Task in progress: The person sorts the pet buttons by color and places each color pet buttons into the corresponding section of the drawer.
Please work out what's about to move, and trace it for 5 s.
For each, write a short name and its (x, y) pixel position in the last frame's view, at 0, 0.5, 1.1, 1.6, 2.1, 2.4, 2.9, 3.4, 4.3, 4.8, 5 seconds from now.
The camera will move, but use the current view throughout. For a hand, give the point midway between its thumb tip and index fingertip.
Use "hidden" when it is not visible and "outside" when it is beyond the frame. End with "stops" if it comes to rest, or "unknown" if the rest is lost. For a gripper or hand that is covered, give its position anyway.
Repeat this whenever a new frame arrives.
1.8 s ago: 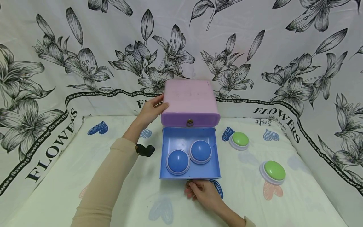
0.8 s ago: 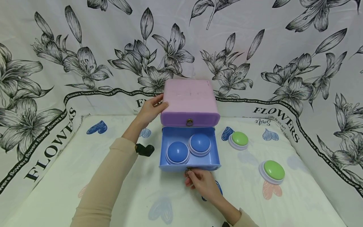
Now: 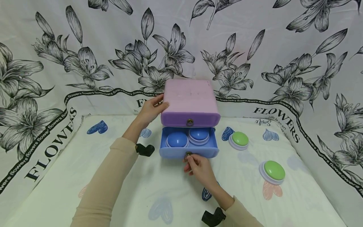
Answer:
blue drawer: (189, 146) (189, 143) (188, 136) (188, 133) stops
right hand: (181, 161) (181, 153) (181, 144) (181, 140) (181, 139) (181, 139) (182, 139) (186, 145) (181, 149) stops

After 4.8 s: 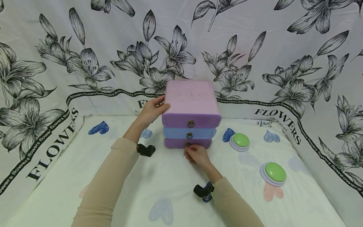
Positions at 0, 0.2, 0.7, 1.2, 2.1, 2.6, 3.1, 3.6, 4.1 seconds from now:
purple drawer: (188, 144) (188, 144) (188, 144) (187, 144) (187, 148) (188, 150) (188, 153) (189, 156) (189, 158)
right hand: (182, 149) (183, 149) (184, 150) (184, 150) (183, 159) (184, 165) (185, 171) (186, 176) (185, 181)

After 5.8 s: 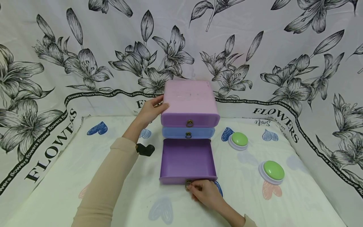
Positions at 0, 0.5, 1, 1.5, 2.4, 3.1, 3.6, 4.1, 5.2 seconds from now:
green pet button: (272, 172) (272, 172) (272, 172) (272, 172) (272, 172) (272, 170) (272, 170) (268, 168) (229, 152)
right hand: (184, 191) (186, 193) (190, 194) (210, 177) (269, 157) (275, 166) (272, 169) (268, 166) (226, 150)

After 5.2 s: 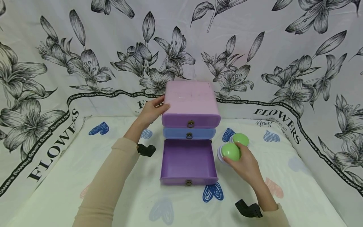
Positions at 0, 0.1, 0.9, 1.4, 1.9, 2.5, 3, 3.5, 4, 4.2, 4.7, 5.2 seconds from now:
green pet button: (230, 153) (226, 152) (196, 153) (184, 154) (177, 156) stops
right hand: (227, 150) (223, 150) (192, 151) (179, 153) (172, 155) (169, 155) (170, 156) (176, 152) (191, 147) (200, 144) (219, 138) (234, 133)

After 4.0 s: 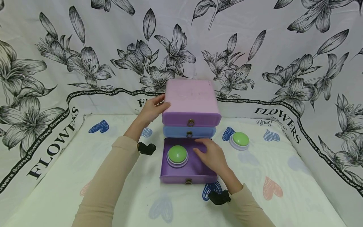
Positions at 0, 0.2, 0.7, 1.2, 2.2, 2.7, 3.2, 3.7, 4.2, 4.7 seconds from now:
green pet button: (240, 140) (240, 140) (240, 140) (240, 140) (239, 140) (240, 140) (237, 141) (232, 143) (226, 146) (216, 149)
right hand: (191, 146) (201, 143) (219, 137) (234, 132) (238, 138) (239, 138) (236, 140) (231, 142) (223, 145) (213, 148)

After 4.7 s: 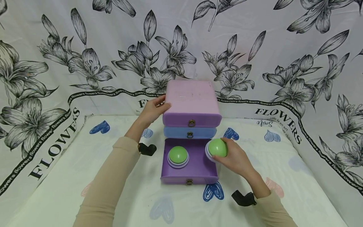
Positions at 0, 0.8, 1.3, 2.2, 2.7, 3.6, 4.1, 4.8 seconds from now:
green pet button: (217, 149) (200, 157) (198, 161) stops
right hand: (214, 148) (197, 158) (194, 161) (193, 160) (194, 158) (191, 190) (190, 192) (188, 193)

